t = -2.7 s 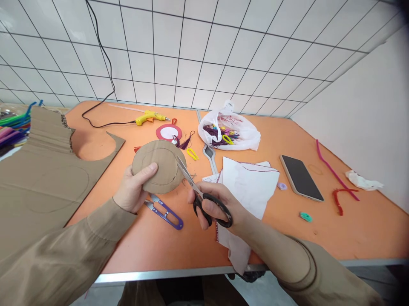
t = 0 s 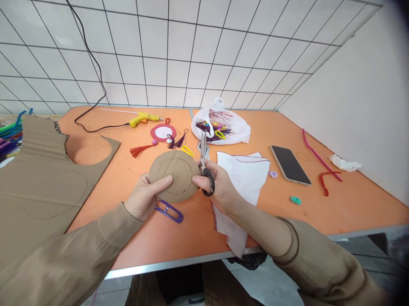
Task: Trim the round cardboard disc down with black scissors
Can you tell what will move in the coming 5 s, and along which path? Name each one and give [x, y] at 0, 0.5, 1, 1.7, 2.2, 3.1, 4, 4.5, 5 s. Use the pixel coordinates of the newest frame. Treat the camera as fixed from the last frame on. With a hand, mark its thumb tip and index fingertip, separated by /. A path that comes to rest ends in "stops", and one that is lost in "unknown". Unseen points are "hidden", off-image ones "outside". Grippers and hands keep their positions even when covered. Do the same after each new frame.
round cardboard disc: [175, 176] [173, 181] [173, 173] [164, 164] [163, 163] [153, 159] [155, 159] stops
black-handled scissors: [204, 165] [204, 165] [208, 164] [200, 170] [196, 173] [194, 187] stops
right hand: [192, 177]/[194, 169] [194, 175]/[196, 170] [195, 174]/[198, 167] [193, 177]/[192, 173] [193, 181]/[190, 179] [199, 189]/[185, 200] [196, 194]/[184, 199] [192, 195]/[184, 198] [192, 196]/[185, 196]

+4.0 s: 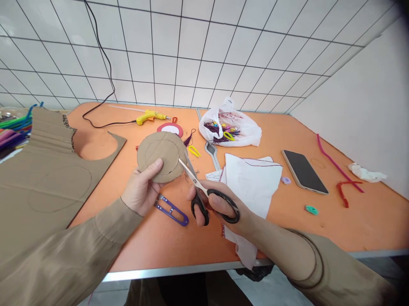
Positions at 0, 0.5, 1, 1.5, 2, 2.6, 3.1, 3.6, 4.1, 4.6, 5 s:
black-handled scissors: [202, 189] [200, 189] [201, 188] [202, 187] [203, 187] [203, 187] [201, 189] [203, 188] [204, 185] [208, 182] [206, 182]
left hand: [163, 159]/[164, 151] [164, 158]/[162, 151] [167, 161]/[166, 157] [171, 165]/[168, 154] [163, 158]/[160, 147] [164, 158]/[163, 148] [150, 149]/[165, 145] [152, 150]/[166, 145] [159, 157]/[169, 148] [168, 165]/[165, 146] [164, 162]/[166, 145]
right hand: [208, 196]/[192, 201] [203, 198]/[192, 200] [202, 198]/[192, 198] [204, 196]/[192, 197] [210, 197]/[195, 198] [208, 197]/[194, 198] [206, 197]/[193, 200] [207, 197]/[193, 199] [209, 195]/[194, 197] [219, 193]/[201, 196] [215, 192]/[197, 195]

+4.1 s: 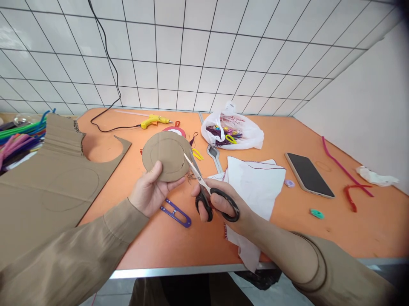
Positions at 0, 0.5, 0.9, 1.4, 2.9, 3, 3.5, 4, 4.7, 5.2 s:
left hand: [163, 159]/[172, 151] [171, 167]/[168, 149] [168, 164]/[169, 148] [154, 154]/[168, 146] [164, 160]/[165, 147] [161, 158]/[161, 143] [158, 154]/[161, 143] [159, 154]/[164, 145] stops
right hand: [210, 195]/[196, 198] [219, 194]/[203, 196] [216, 193]/[199, 196] [216, 192]/[200, 195] [211, 196]/[197, 198] [211, 198]/[196, 200] [213, 198]/[197, 200] [210, 196]/[197, 199] [210, 195]/[195, 200] [210, 192]/[198, 195]

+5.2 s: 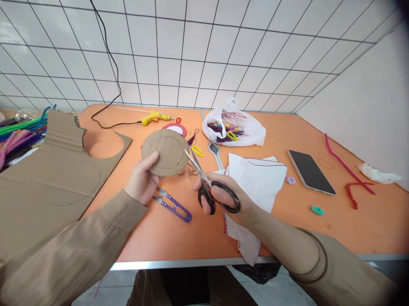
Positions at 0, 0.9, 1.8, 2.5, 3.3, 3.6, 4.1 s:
round cardboard disc: [166, 153] [170, 156] [186, 188] [192, 168] [192, 175] [193, 171] [192, 170]
black-handled scissors: [206, 180] [208, 180] [211, 173] [222, 163] stops
left hand: [162, 150]/[167, 142] [167, 154]/[170, 150] [187, 181]/[192, 174] [198, 183]/[193, 182] [197, 189]/[195, 170] [194, 186]/[191, 181] [197, 186]/[193, 179]
right hand: [211, 186]/[199, 190] [211, 187]/[199, 191] [199, 183]/[203, 176] [206, 172]/[210, 165] [209, 173]/[215, 168] stops

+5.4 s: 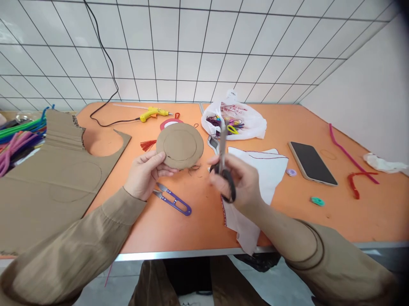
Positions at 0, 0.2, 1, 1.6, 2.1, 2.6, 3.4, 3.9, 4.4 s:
round cardboard disc: [180, 146] [175, 138] [177, 136] [182, 145] stops
black-handled scissors: [222, 167] [197, 186] [198, 180] [203, 182] [199, 184] [198, 184] [200, 186] [198, 185] [200, 183]
left hand: [171, 154]/[170, 161] [171, 154]/[173, 156] [169, 154]/[176, 153] [170, 153]/[178, 158] stops
right hand: [206, 176]/[208, 167] [192, 200]/[197, 200] [202, 191]/[210, 196] [198, 199]/[192, 191] [196, 199]/[210, 200] [200, 197]/[212, 199] [194, 200]/[195, 199] [193, 202]/[191, 195] [192, 199]/[195, 195]

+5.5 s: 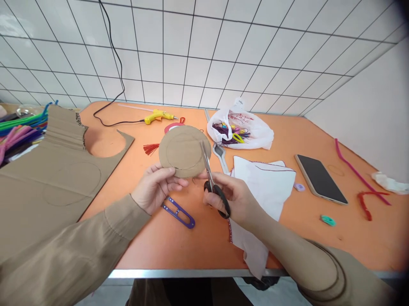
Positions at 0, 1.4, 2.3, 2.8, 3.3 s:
round cardboard disc: [185, 152] [175, 157] [166, 151] [167, 153] [167, 149]
black-handled scissors: [212, 181] [226, 175] [205, 195] stops
left hand: [181, 169]/[181, 168] [178, 160]/[175, 152] [171, 157]/[165, 142] [167, 157]/[165, 142] [172, 156]/[171, 149]
right hand: [203, 196]/[201, 187] [211, 188]/[209, 178] [211, 212]/[194, 218] stops

